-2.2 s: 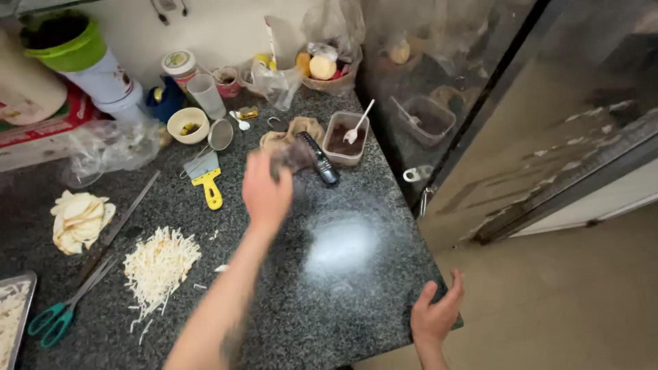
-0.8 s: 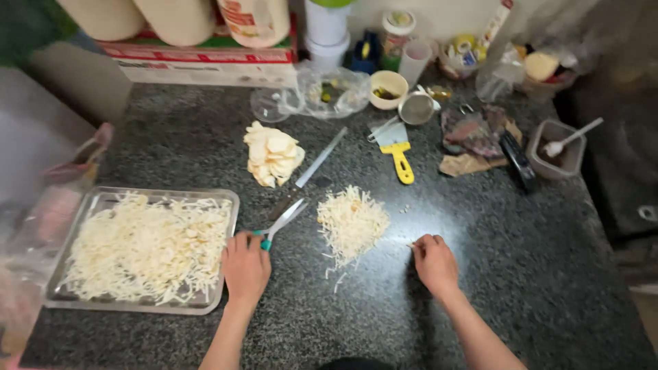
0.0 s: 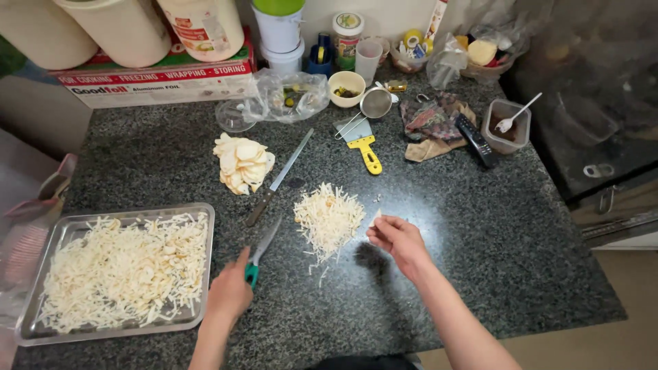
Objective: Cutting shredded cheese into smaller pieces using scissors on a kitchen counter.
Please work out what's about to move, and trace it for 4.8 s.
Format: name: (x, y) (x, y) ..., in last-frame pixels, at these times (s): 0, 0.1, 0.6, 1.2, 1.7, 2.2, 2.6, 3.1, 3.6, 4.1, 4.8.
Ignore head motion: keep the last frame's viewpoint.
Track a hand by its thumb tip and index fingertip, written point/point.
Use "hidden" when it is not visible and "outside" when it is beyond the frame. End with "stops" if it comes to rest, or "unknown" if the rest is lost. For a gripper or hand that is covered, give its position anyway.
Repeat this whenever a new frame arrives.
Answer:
teal-handled scissors: (255, 262) (253, 267) (312, 247) (316, 245) (318, 243) (317, 244) (319, 247) (307, 251) (304, 252) stops
small white cheese scrap: (376, 217) (375, 218) (355, 207) (345, 212) (345, 212) (346, 213) (346, 215) (339, 216) stops
left hand: (241, 283)/(246, 250) (245, 285)/(239, 253) (336, 265)/(316, 249) (334, 269)/(333, 253) (336, 266)/(331, 261) (335, 267)/(327, 267) (336, 267)/(336, 259) (329, 270)/(324, 253) (328, 270)/(329, 263) (325, 269)/(323, 252) (326, 272)/(328, 263)
right hand: (380, 222)/(376, 222) (380, 222)/(376, 220) (364, 211)/(361, 211) (358, 214)/(354, 215) (358, 212)/(354, 214) (358, 214)/(354, 217) (355, 213)/(354, 215) (349, 214)/(349, 214) stops

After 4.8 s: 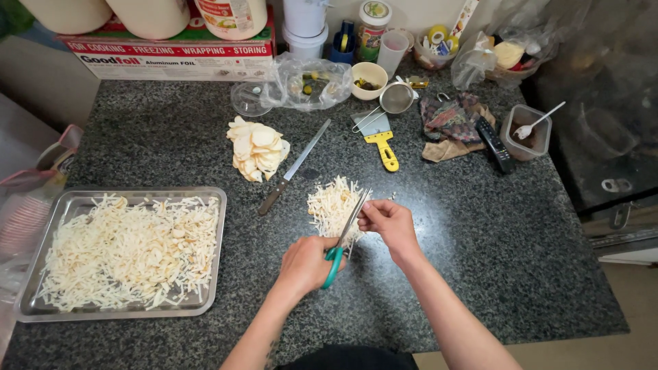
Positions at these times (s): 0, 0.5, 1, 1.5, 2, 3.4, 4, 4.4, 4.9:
teal-handled scissors: (339, 244) (332, 241) (343, 245) (342, 247) (336, 243) (339, 242) (343, 245) (335, 243) (318, 235)
left hand: (343, 262)/(343, 252) (340, 259)/(338, 245) (352, 261)/(348, 253) (349, 264)/(348, 258) (342, 260)/(341, 254) (349, 258)/(344, 246) (351, 262)/(348, 258) (332, 260)/(338, 250) (301, 239)/(307, 221)
right hand: (365, 205)/(363, 206) (366, 207)/(364, 208) (368, 204)/(364, 204) (366, 206)/(363, 208) (366, 206)/(363, 209) (366, 201)/(363, 204) (366, 205)/(363, 207) (362, 209)/(360, 213) (335, 233)/(331, 207)

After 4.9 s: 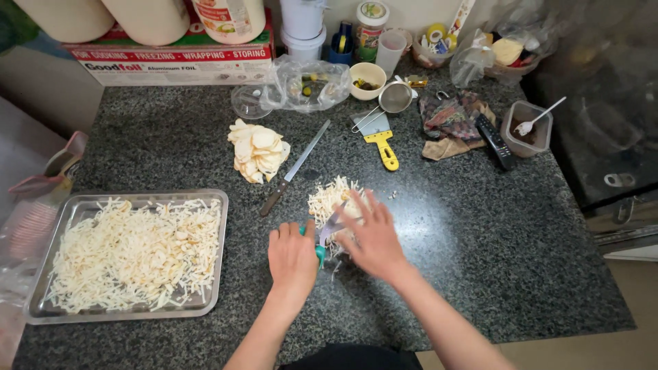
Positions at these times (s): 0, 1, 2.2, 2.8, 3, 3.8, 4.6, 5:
teal-handled scissors: (321, 236) (258, 252) hidden hidden hidden hidden hidden hidden
small metal strainer: (395, 97) (395, 97) (395, 97) (360, 68) (377, 63) stops
yellow and gold lighter: (416, 81) (416, 81) (416, 81) (416, 81) (416, 81) (416, 81) (406, 69) (404, 99)
small white plastic spork: (409, 89) (409, 89) (409, 89) (409, 89) (409, 89) (409, 89) (410, 91) (416, 77)
left hand: (304, 240)/(310, 222) (269, 248)/(256, 227) (373, 116)/(374, 95) (347, 90)/(343, 92) (359, 83)/(348, 71) (419, 84)/(426, 66) (406, 80)/(404, 66) (407, 104)/(396, 102)
right hand: (337, 234)/(333, 208) (410, 197)/(413, 184) (423, 141)/(436, 118) (421, 140)/(435, 119) (422, 140)/(437, 118) stops

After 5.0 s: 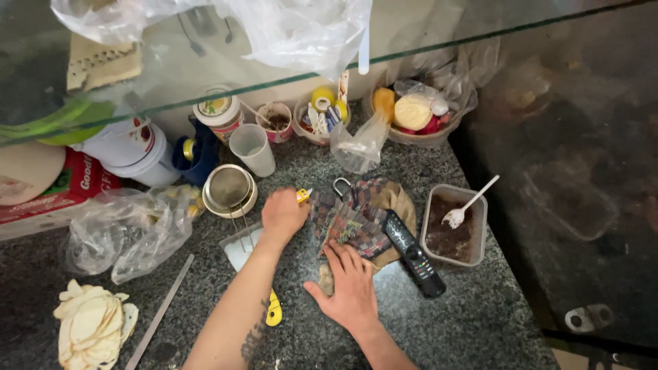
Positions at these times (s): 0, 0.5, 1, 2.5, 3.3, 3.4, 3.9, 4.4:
yellow and gold lighter: (302, 195) (306, 163) hidden hidden hidden hidden hidden hidden
small white plastic spork: (303, 175) (308, 151) hidden hidden hidden hidden hidden hidden
left hand: (304, 204)/(293, 201) (317, 167)/(305, 160) (306, 116)/(307, 101) outside outside outside outside outside
right hand: (305, 284)/(326, 246) (306, 283)/(325, 247) (306, 279)/(327, 245) outside/(277, 339) outside/(333, 352) outside/(343, 352) (297, 366)/(306, 337) outside

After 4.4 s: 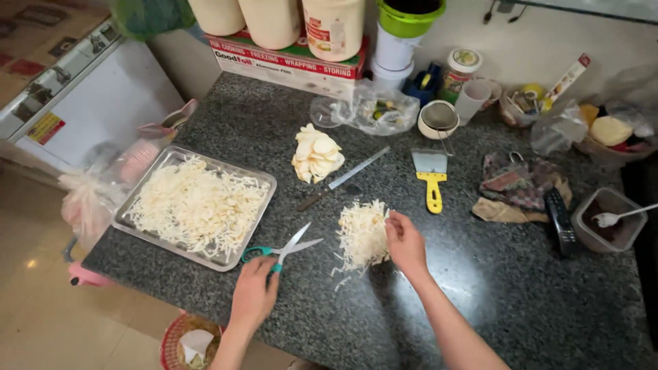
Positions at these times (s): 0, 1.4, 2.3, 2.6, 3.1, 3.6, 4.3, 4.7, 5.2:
teal-handled scissors: (281, 252) (282, 249) (275, 257) (289, 249) (347, 255) stops
round white cheese slice: hidden (346, 216) (400, 233) (404, 229) (395, 239) (388, 242) stops
left hand: (277, 276)/(276, 263) (333, 211)/(335, 208) (262, 270)/(269, 250) (296, 269)/(281, 245) (344, 272)/(351, 253) (346, 274)/(347, 261) (343, 276)/(344, 255) (343, 278)/(343, 270) (341, 274)/(343, 272)
right hand: (389, 227)/(391, 216) (343, 217)/(350, 210) (401, 230)/(395, 227) (400, 225)/(397, 222) (390, 232)/(386, 234) (384, 234)/(381, 238) stops

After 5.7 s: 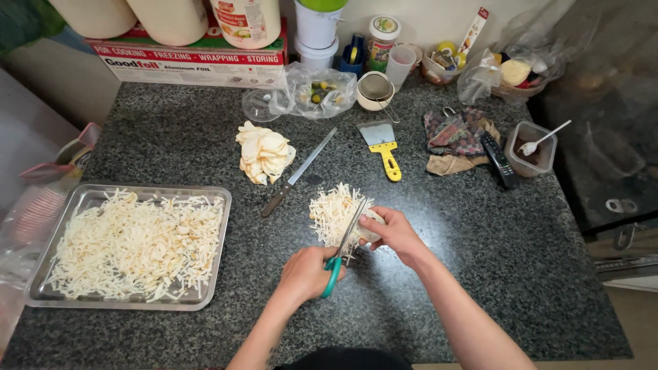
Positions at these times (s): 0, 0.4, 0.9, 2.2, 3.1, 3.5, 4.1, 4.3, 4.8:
left hand: (339, 274)/(337, 270) (340, 274)/(339, 261) (344, 272)/(341, 266) (345, 273)/(343, 266) (346, 273)/(343, 263) (344, 275)/(344, 270) (343, 275)/(341, 256) (345, 275)/(342, 266) (345, 274)/(345, 269)

